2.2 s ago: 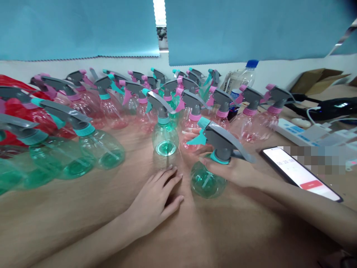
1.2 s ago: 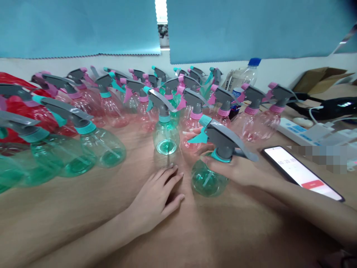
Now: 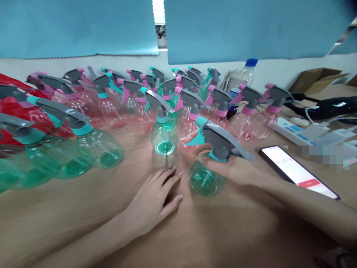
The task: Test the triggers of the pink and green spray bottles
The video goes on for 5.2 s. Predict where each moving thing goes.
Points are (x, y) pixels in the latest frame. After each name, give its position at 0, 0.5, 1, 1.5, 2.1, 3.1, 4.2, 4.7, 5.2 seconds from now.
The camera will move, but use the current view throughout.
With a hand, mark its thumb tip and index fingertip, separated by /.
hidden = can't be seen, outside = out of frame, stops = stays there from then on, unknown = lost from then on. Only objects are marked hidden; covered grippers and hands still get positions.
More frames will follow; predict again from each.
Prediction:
green spray bottle with grey and teal trigger: (210, 169) (210, 169) (210, 169) (209, 170) (209, 170) (209, 169) (211, 183) (208, 182) (164, 183)
right hand: (205, 161)/(197, 155) (204, 158)/(199, 152) (200, 158)/(187, 142) (200, 158)/(183, 134) (200, 159)/(190, 148) (204, 159)/(195, 153) (202, 171)/(198, 161) (194, 171)/(194, 157) (145, 172)/(149, 164)

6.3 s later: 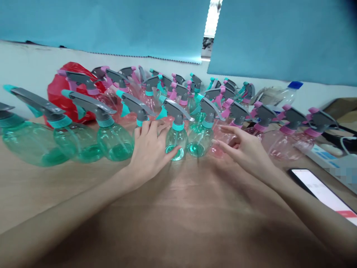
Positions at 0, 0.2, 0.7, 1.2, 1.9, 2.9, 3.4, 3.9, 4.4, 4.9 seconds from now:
green spray bottle with grey and teal trigger: (201, 133) (201, 133) (203, 136) (220, 158) (269, 199) (258, 172) (260, 169) (260, 170) (263, 173) (257, 174)
left hand: (179, 147)/(170, 126) (178, 146)/(170, 124) (173, 163)/(168, 143) (217, 191)/(210, 152) (257, 228)/(258, 176) (215, 195)/(214, 177) stops
right hand: (215, 142)/(219, 129) (205, 141)/(212, 123) (200, 144)/(206, 128) (218, 171)/(222, 148) (270, 188)/(265, 160) (256, 160)/(240, 135) (260, 156)/(242, 132) (259, 159)/(252, 149) (259, 165)/(252, 152) (251, 165)/(240, 134)

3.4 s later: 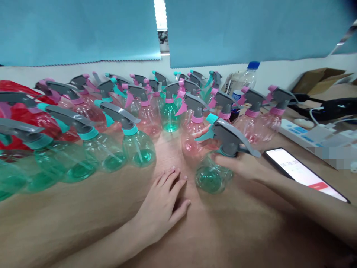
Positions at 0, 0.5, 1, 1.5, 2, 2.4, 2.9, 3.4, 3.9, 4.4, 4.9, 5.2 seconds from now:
green spray bottle with grey and teal trigger: (216, 167) (217, 167) (218, 172) stops
right hand: (213, 153)/(194, 129) (215, 156)/(205, 147) (213, 163)/(201, 151) (209, 163)/(189, 133) (206, 160)/(190, 135) (203, 158)/(190, 140) (196, 164)/(191, 138) (203, 163)/(198, 159) (209, 161)/(205, 161) (212, 161)/(214, 164) (208, 163)/(200, 157) (206, 162)/(198, 160)

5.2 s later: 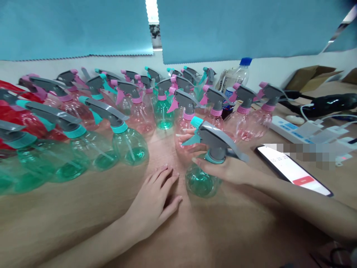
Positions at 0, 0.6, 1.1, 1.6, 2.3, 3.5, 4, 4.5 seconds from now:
right hand: (196, 160)/(187, 157) (194, 159)/(183, 141) (197, 159)/(194, 158) (200, 162)/(195, 161) (199, 160)/(203, 163) (195, 161)/(190, 157) (191, 161)/(185, 148) (195, 161)/(192, 160)

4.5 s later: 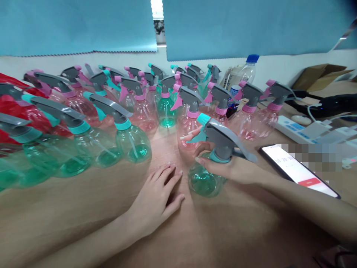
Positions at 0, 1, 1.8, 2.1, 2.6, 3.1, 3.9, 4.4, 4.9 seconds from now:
right hand: (199, 159)/(196, 158) (201, 159)/(208, 164) (201, 160)/(186, 135) (201, 159)/(186, 135) (202, 158)/(200, 164) (202, 158)/(202, 158) (201, 161)/(185, 147) (191, 162)/(185, 141) (200, 180)/(197, 155)

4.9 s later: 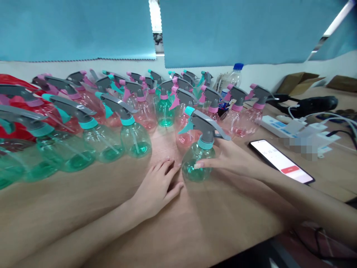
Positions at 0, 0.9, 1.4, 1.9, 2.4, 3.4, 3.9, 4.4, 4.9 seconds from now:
green spray bottle with grey and teal trigger: (200, 156) (164, 134) (162, 129) stops
pink spray bottle with grey and pink trigger: (185, 124) (185, 124) (185, 124) (185, 124) (187, 124) (212, 165) (219, 171) (221, 162) (223, 157)
left hand: (181, 183)/(181, 167) (167, 198)/(176, 192) (166, 196)/(176, 191) (166, 194)/(177, 190) (165, 190)/(175, 189) (212, 188)/(202, 152) (212, 197)/(210, 157) (191, 187)/(194, 159) (184, 185)/(186, 166)
right hand: (196, 165)/(193, 145) (161, 142)/(170, 126) (160, 136)/(168, 120) (197, 128)/(201, 118) (183, 128)/(190, 112) (218, 175)/(217, 153) (206, 165)/(202, 138) (209, 151)/(202, 131) (217, 148)/(204, 128)

